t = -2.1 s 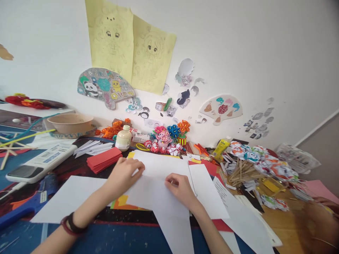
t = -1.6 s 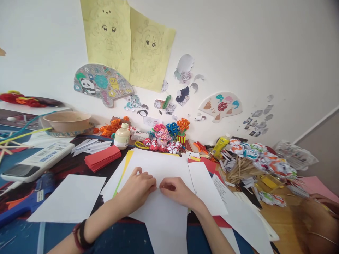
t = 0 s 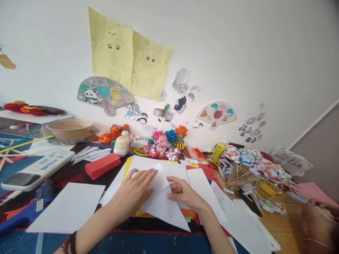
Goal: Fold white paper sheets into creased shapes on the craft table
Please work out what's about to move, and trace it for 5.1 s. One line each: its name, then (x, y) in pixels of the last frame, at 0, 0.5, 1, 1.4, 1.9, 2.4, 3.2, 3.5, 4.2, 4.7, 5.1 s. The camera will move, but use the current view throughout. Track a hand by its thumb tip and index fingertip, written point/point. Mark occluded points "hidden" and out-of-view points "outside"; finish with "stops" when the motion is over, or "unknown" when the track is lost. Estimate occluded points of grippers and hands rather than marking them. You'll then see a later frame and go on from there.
creased white paper sheet: (159, 197) (162, 191) (153, 204) (151, 208) (151, 217) (150, 219) (152, 219) (152, 218) (147, 211) (162, 202) (162, 199)
left hand: (153, 188)/(159, 172) (153, 187)/(154, 164) (148, 171)/(149, 175) (139, 177)/(142, 168) (154, 183)/(153, 190) (154, 186)/(152, 194) (155, 182)/(154, 191) (156, 181)/(155, 190) (149, 175)/(148, 178) (152, 169)/(151, 170) (151, 169)/(150, 169)

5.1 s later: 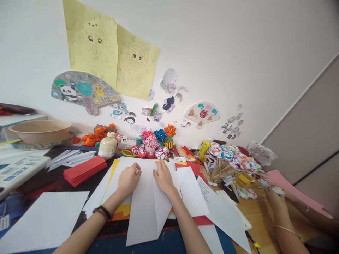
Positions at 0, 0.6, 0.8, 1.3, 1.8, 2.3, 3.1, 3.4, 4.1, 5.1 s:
left hand: (140, 170)/(139, 170) (139, 172)/(140, 171) (139, 171)/(140, 170) (139, 170)/(139, 167) (138, 174)/(140, 170) (138, 175)/(141, 171) (141, 172)/(141, 169) (139, 172)/(141, 168) (138, 175)/(141, 169) (139, 179)/(141, 168)
right hand: (156, 170)/(157, 162) (156, 170)/(157, 162) (157, 170)/(158, 161) (157, 170)/(158, 173) (157, 172)/(158, 176) (157, 172)/(158, 176) (158, 172)/(158, 176) (159, 172)/(159, 177) (157, 176)/(157, 181) (157, 175)/(158, 182)

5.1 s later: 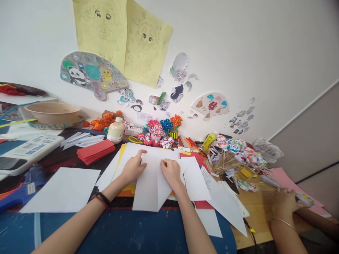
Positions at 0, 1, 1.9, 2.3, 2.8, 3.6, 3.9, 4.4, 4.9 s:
creased white paper sheet: (151, 181) (155, 179) (153, 177) (151, 177) (152, 176) (151, 175) (151, 175) (151, 171) (152, 172)
left hand: (145, 163)/(147, 154) (144, 162)/(145, 153) (142, 164)/(141, 154) (143, 165)/(142, 154) (141, 168)/(142, 155) (141, 166)/(141, 155) (140, 166)/(139, 155) (138, 171)/(139, 160) (140, 168)/(138, 161)
right hand: (163, 162)/(163, 168) (162, 162)/(162, 169) (160, 166)/(160, 171) stops

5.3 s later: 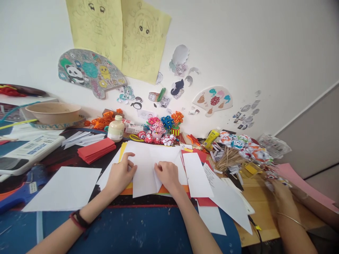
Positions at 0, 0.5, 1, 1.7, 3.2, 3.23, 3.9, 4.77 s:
left hand: (136, 165)/(135, 157) (134, 169)/(136, 161) (136, 168)/(136, 162) (134, 173)/(136, 164) (135, 173)/(135, 164) (135, 174)/(135, 165) (136, 172)/(135, 164) (151, 192)/(152, 190)
right hand: (158, 165)/(160, 171) (156, 166)/(158, 171) (156, 167)/(159, 173) (159, 174)/(158, 175) (158, 184)/(154, 179) (158, 184)/(154, 179) (159, 183)/(153, 179) (159, 183)/(152, 177)

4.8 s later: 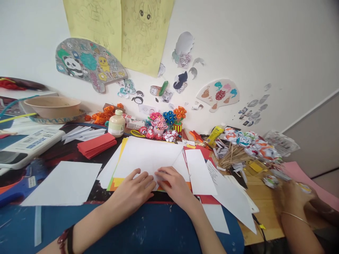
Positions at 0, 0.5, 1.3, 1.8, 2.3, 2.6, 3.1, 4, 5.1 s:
creased white paper sheet: (154, 164) (153, 164) (151, 174) (158, 202) (150, 195) (146, 197) (147, 198) (147, 203) (145, 208)
left hand: (152, 189)/(153, 187) (147, 181)/(149, 183) (139, 159)/(153, 136) (158, 147)/(148, 158) (170, 155)/(164, 161) (154, 163)/(154, 169) (155, 167)/(155, 170) (157, 168)/(156, 174) (159, 175)/(157, 180)
right hand: (160, 180)/(153, 173) (157, 181)/(152, 176) (152, 138)/(146, 135) unknown

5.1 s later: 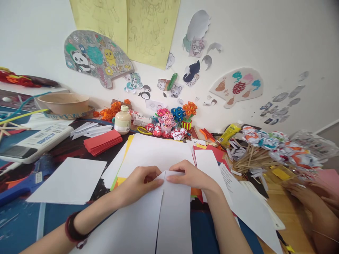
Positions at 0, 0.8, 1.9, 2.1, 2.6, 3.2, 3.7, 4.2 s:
left hand: (164, 180)/(163, 185) (164, 174)/(164, 178) (164, 173)/(165, 179) (163, 172)/(164, 178) (163, 168)/(162, 173) (163, 170)/(163, 174) (163, 165)/(163, 170) (163, 164)/(162, 169)
right hand: (168, 179)/(171, 184) (169, 174)/(166, 179) (167, 176)/(166, 179) (167, 174)/(164, 178) (166, 170)/(164, 175) (166, 173)/(163, 174) (165, 167)/(164, 170) (166, 166)/(164, 168)

